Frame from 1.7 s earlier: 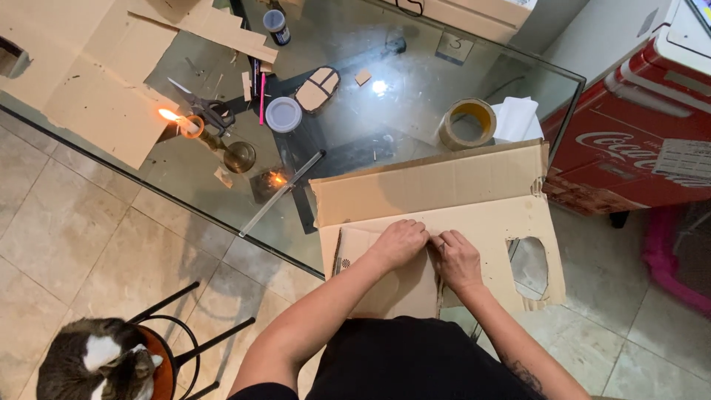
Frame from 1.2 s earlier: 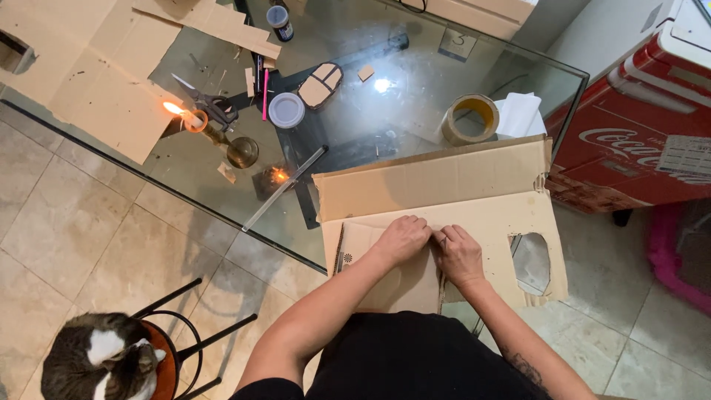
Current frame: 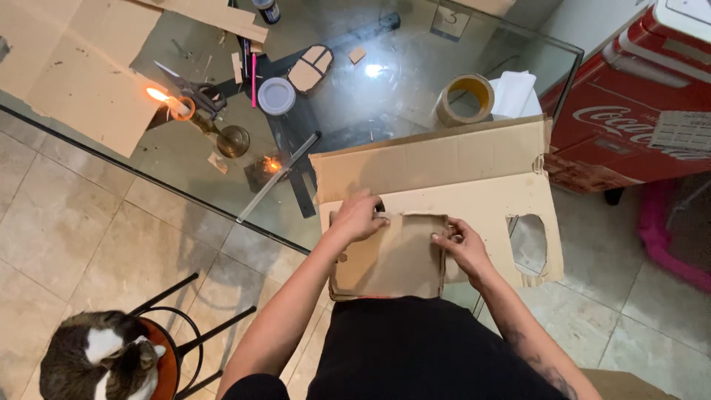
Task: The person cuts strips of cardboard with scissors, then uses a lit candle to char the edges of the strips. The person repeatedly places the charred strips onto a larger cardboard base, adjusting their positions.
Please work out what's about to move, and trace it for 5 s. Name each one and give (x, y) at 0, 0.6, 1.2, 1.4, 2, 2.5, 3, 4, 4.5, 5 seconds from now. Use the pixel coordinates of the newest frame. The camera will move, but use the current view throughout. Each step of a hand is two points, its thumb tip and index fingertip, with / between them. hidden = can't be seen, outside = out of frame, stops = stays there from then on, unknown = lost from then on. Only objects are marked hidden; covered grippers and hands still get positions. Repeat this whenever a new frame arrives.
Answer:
small cardboard panel with raised rim: (391, 258) (420, 228) (424, 230) (424, 228) (425, 229) (424, 230) (427, 231) (420, 241) (423, 259) (390, 255)
left hand: (385, 223)/(380, 212) (411, 227)/(407, 218) (450, 229)/(435, 228) (450, 228)/(438, 224) (455, 219)/(451, 216) (448, 225)/(442, 222) (437, 222)/(432, 213) (409, 202)/(407, 198) (421, 212)/(418, 202) (339, 231)/(337, 230)
right hand: (434, 236)/(444, 223) (466, 231)/(467, 220) (464, 232)/(465, 228) (464, 231)/(466, 225) (460, 232)/(464, 227) (464, 230)/(465, 222) (466, 227)/(464, 221) (471, 222)/(493, 182) (463, 225)/(475, 201) (404, 228)/(407, 212)

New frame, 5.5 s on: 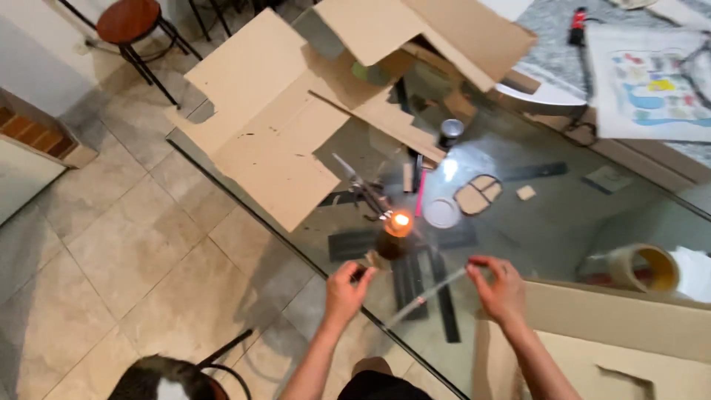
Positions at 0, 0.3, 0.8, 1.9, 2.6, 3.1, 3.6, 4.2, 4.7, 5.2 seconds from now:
black-handled scissors: (363, 189) (363, 189) (363, 189) (379, 183) (377, 179) (335, 156) (233, 186) (226, 205) (235, 183) (240, 184)
L-shaped cardboard sheet: (428, 28) (428, 28) (428, 28) (428, 28) outside outside (286, 39) (279, 137) (274, 145) (265, 139)
left hand: (374, 270)/(361, 280) (303, 223)/(286, 218) (314, 209)/(296, 195) (220, 129)/(213, 131) (398, 49)/(396, 61) (344, 34)/(349, 26) (258, 88)/(258, 88) (270, 148)/(274, 155) (271, 155)/(266, 164) (266, 150)/(261, 158)
right hand: (470, 269)/(472, 262) (452, 247)/(452, 246) (409, 283)/(411, 283) (379, 192)/(389, 184) (379, 190)/(386, 186) (322, 167)/(339, 163) (215, 190)/(236, 188) (217, 204)/(210, 217) (225, 176)/(220, 193) (231, 178)/(224, 192)

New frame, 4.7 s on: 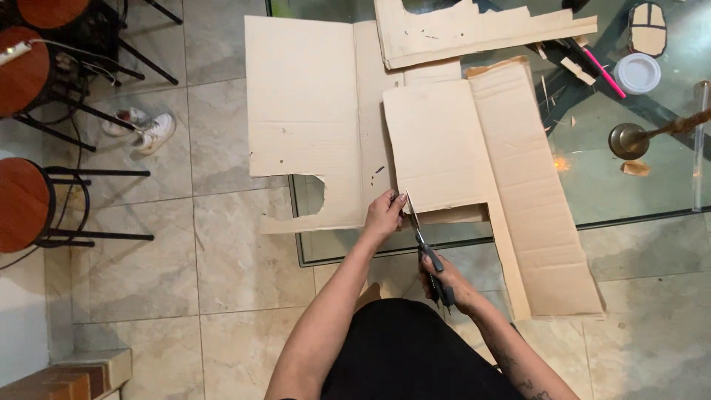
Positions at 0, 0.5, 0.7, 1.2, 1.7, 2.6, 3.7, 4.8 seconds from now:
black-handled scissors: (425, 251) (424, 247) (423, 250) (426, 241) (425, 245) (428, 238) (432, 233) (434, 217)
L-shaped cardboard sheet: (483, 172) (483, 175) (486, 177) (491, 180) (477, 170) (484, 180) (485, 189) (501, 196)
left hand: (404, 195)/(405, 208) (406, 194)/(406, 207) (409, 195)/(409, 207) (414, 202)/(414, 215) (403, 185)/(403, 198) (408, 178)/(412, 194) (411, 165)/(409, 183) (422, 169)/(423, 180)
right hand: (419, 255)/(419, 275) (421, 251)/(414, 271) (415, 254)/(415, 275) (421, 245)/(417, 262) (416, 253)/(424, 264) (415, 248)/(422, 265) (430, 237)/(424, 256) (435, 216)/(424, 244)

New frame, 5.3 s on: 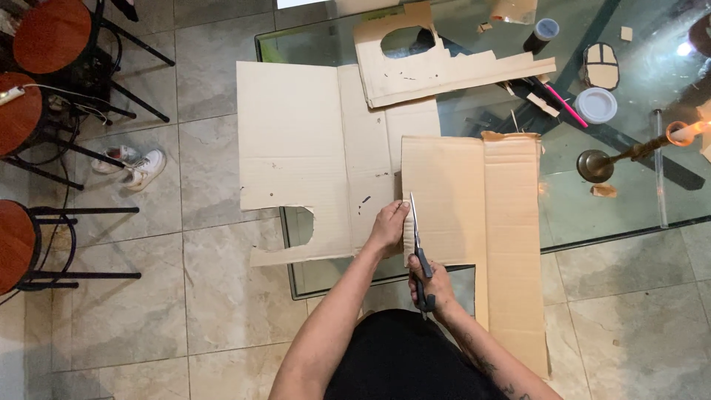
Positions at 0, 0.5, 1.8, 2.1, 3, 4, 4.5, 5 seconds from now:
black-handled scissors: (419, 252) (413, 251) (413, 236) (422, 221) (405, 182) (412, 160) (452, 157) (452, 157)
L-shaped cardboard sheet: (480, 228) (471, 218) (480, 214) (502, 217) (488, 189) (491, 182) stops
narrow cardboard strip: hidden hidden hidden hidden (397, 194) (361, 195) (413, 176) (666, 306)
left hand: (408, 204)/(412, 214) (391, 175)/(393, 191) (397, 161)/(399, 176) (410, 166)/(409, 179) (389, 153)/(392, 168) (340, 169)/(344, 170) (407, 176)/(406, 176) (647, 305)/(629, 298)
right hand: (409, 254)/(410, 276) (401, 255)/(404, 279) (400, 244)/(405, 262) (413, 224)/(413, 239) (395, 188)/(403, 208) (419, 182)/(432, 174) (464, 208)/(452, 205) outside/(709, 325)

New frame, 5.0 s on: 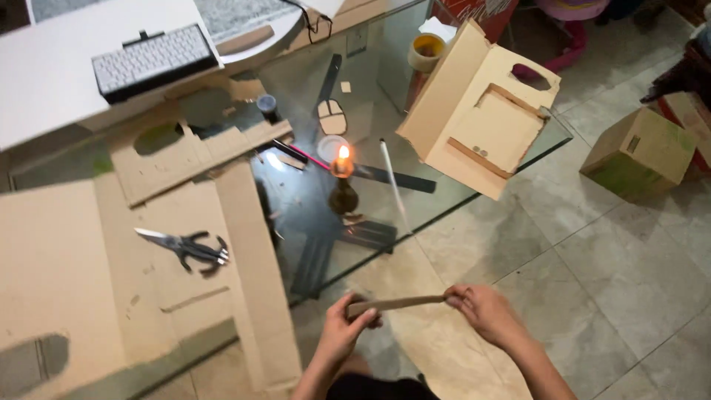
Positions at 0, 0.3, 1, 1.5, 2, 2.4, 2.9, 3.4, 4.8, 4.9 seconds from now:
narrow cardboard strip: (398, 302) (468, 270) (452, 143) (439, 138) (447, 148) (452, 149) stops
left hand: (374, 310)/(367, 307) (467, 280)/(464, 265) (472, 132)/(469, 134) (450, 122)/(452, 128) (457, 132)/(458, 135) (462, 131)/(462, 136) (459, 152)/(457, 151) (454, 153)/(453, 153) (455, 156)/(448, 156) (455, 155)/(448, 156)
right hand: (445, 299)/(442, 302) (503, 266)/(504, 265) (498, 121)/(497, 115) (469, 116)/(465, 114) (472, 118)/(470, 115) (480, 119)/(473, 117) (479, 115)/(477, 116) stops

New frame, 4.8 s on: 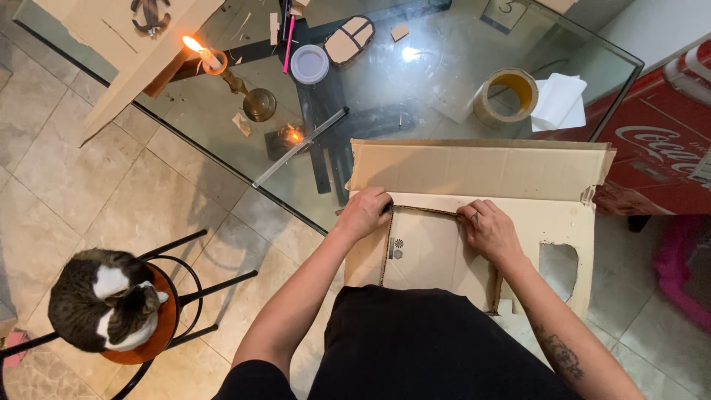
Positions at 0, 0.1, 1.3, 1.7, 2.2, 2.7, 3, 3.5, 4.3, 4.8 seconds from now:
black-handled scissors: (150, 10) (150, 10) (150, 10) (150, 10) (146, 15) (133, 189) (293, 299) (494, 218) (459, 275) (457, 264)
narrow cardboard strip: (402, 207) (402, 205) (209, 153) (155, 49) (181, 35) (151, 151) (327, 272) (450, 236) (453, 181) (460, 193)
left hand: (390, 214)/(384, 206) (390, 214)/(383, 206) (215, 183)/(216, 183) (155, 72)/(158, 74) (169, 58)/(165, 53) (134, 199)/(132, 194) (274, 313)/(267, 292) (434, 261)/(433, 254) (420, 204)/(418, 200) (425, 212)/(417, 209)
right hand: (462, 217)/(461, 215) (462, 216)/(462, 215) (338, 186)/(335, 167) (313, 236)/(315, 233) (319, 255)/(325, 255) (315, 265)/(317, 258) (313, 306)/(300, 313) (466, 247)/(473, 229) (468, 302)/(471, 299) (467, 285)/(462, 285)

